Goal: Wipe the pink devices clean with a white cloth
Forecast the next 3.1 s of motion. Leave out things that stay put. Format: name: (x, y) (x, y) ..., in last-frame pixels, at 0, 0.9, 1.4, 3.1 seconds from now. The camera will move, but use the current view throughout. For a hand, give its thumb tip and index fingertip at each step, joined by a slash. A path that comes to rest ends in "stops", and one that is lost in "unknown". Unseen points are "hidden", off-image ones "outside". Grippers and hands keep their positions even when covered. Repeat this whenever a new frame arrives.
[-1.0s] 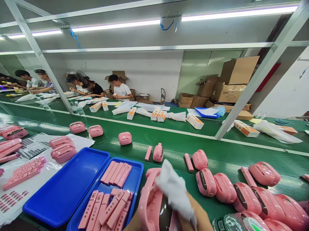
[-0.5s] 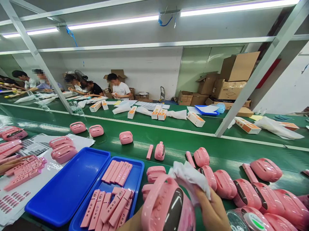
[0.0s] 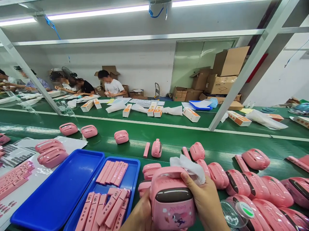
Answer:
pink speaker with handle and dark panel: (172, 200) (169, 189) (161, 192) (155, 173)
white cloth: (189, 168) (171, 193) hidden (165, 187)
left hand: (158, 202)/(163, 189) (172, 215)/(164, 183) (169, 211)/(154, 173) (146, 166)/(165, 169)
right hand: (179, 173)/(179, 168) (170, 227)/(160, 212) unknown

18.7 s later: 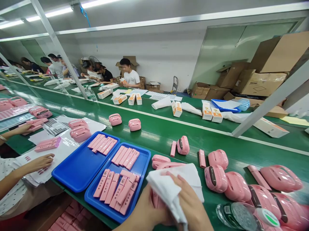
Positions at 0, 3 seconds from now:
pink speaker with handle and dark panel: (162, 196) (161, 181)
white cloth: (174, 186) (165, 165)
left hand: (174, 211)/(167, 177) (149, 175)/(161, 178)
right hand: (170, 204)/(163, 182) (171, 165)/(167, 168)

